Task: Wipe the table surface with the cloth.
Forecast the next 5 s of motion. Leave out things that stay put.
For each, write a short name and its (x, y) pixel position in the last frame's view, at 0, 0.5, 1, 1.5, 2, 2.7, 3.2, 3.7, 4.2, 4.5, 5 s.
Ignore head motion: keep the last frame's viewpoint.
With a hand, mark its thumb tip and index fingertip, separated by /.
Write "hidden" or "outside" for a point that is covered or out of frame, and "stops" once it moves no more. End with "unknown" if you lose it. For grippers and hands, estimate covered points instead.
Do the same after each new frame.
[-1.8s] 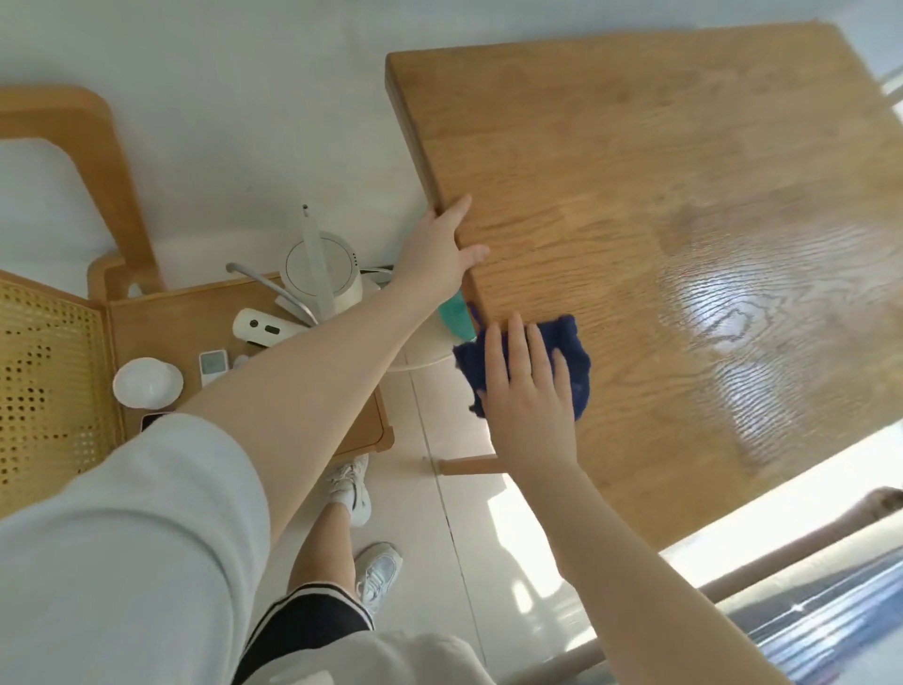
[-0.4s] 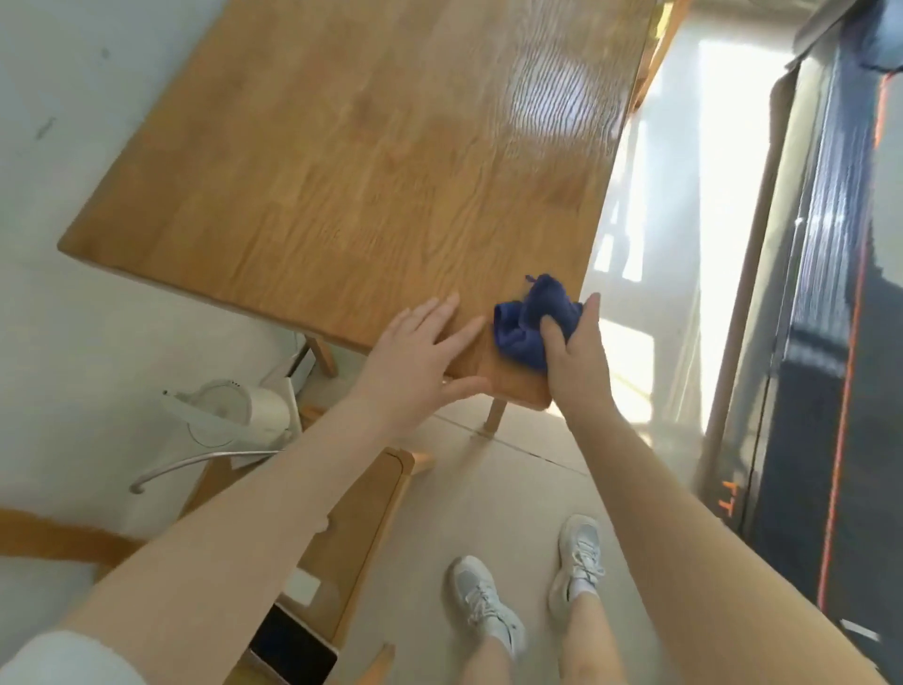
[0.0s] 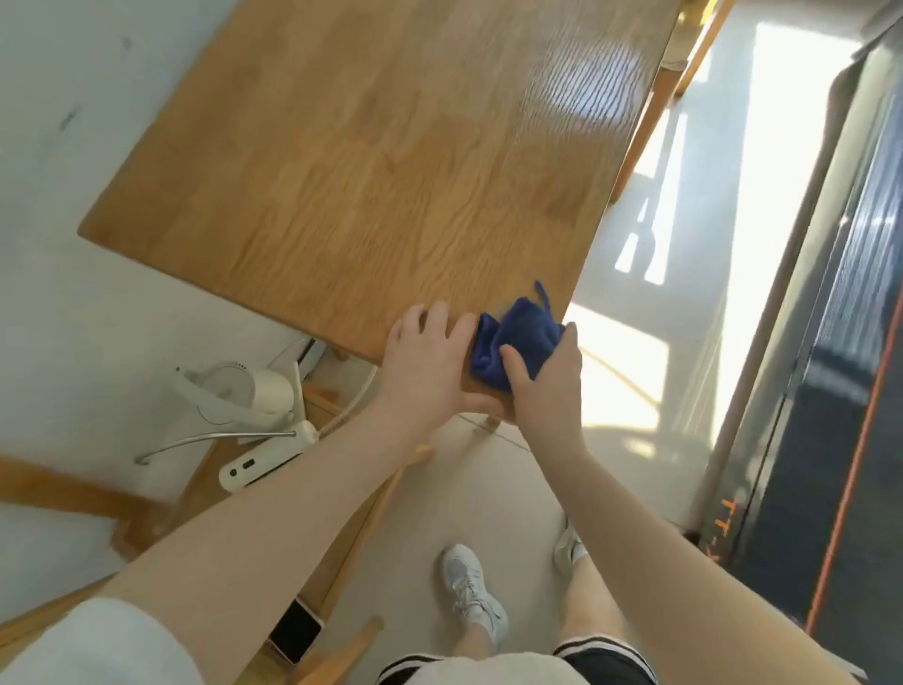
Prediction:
blue cloth: (516, 339) (580, 186) (569, 178) (574, 171) (585, 152) (624, 85) (650, 0) outside outside outside outside
left hand: (506, 403)/(468, 317) (512, 405)/(471, 309) (535, 313)/(480, 283) (569, 215)/(534, 111) (570, 218)/(535, 102) (638, 133)/(579, 49) (653, 97)/(590, 37) (639, 15)/outside outside outside outside
right hand: (505, 345)/(542, 325) (566, 191)/(611, 175) (565, 177)/(627, 141) (577, 162)/(629, 137) (585, 149)/(634, 118) (614, 78)/(640, 83) outside/(672, 6) outside outside outside outside

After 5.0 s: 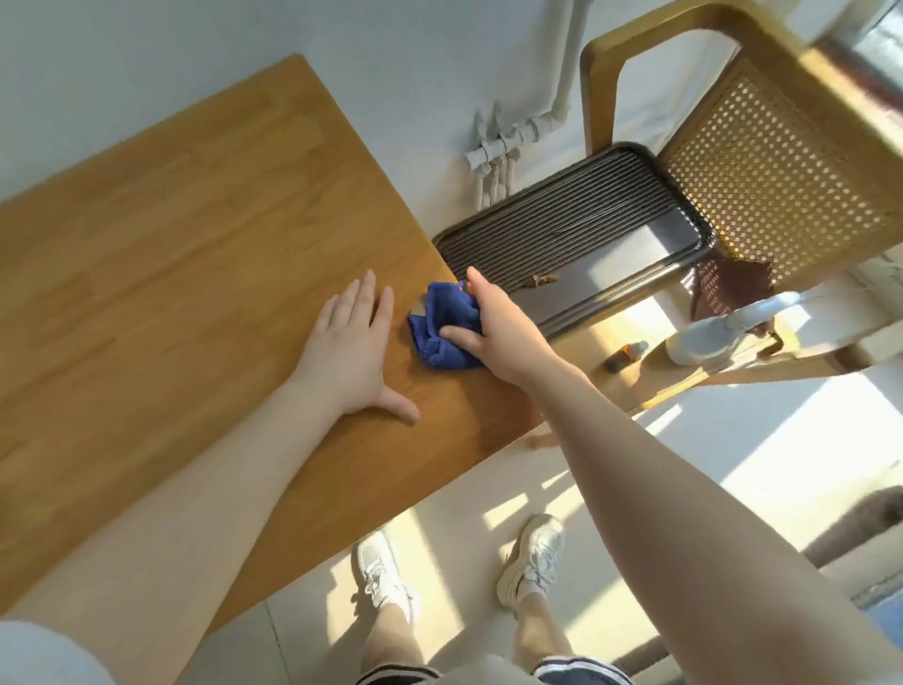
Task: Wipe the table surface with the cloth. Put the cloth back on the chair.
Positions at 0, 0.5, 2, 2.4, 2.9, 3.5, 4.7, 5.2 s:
blue cloth: (447, 325) (431, 300) (342, 146) (343, 138) (345, 124) (338, 150) (478, 344) (378, 368)
left hand: (423, 419)/(385, 279) (427, 416)/(368, 283) (316, 167)/(285, 101) (324, 182)/(287, 92) (325, 178)/(285, 89) (324, 177)/(254, 102) (401, 315)/(358, 267) (396, 370)/(380, 331)
right hand: (440, 329)/(467, 275) (422, 307)/(447, 281) (319, 142)/(343, 130) (316, 140)/(337, 108) (320, 128)/(331, 79) (318, 171)/(314, 147) (462, 364)/(445, 330) (291, 302)/(303, 350)

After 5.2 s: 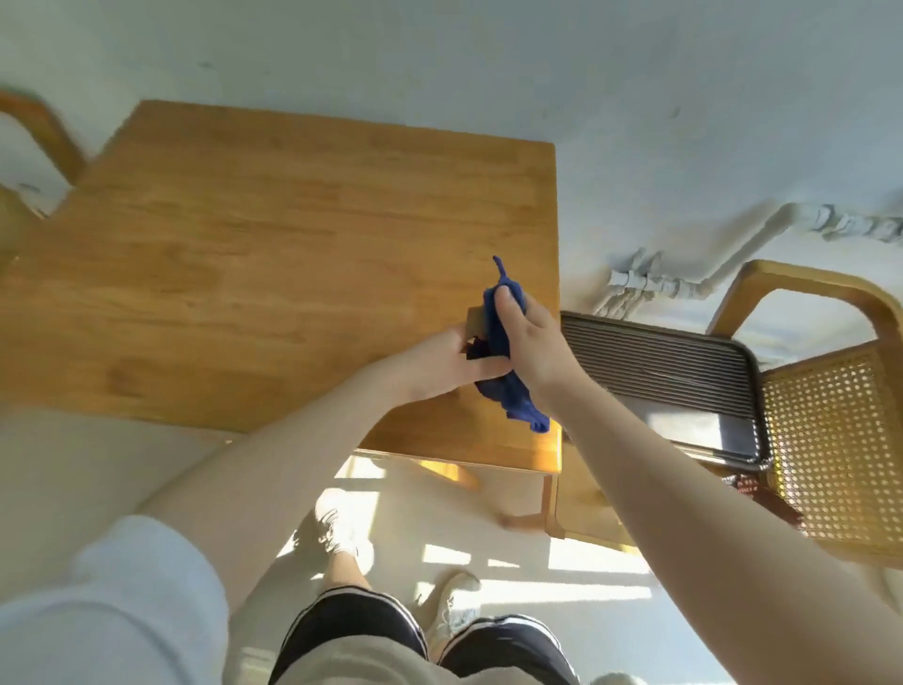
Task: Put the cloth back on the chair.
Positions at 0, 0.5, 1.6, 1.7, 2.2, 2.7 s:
blue cloth: (505, 350) outside outside outside outside outside
left hand: (514, 358)/(515, 334) outside outside outside outside outside
right hand: (494, 285)/(480, 312) outside outside outside outside outside

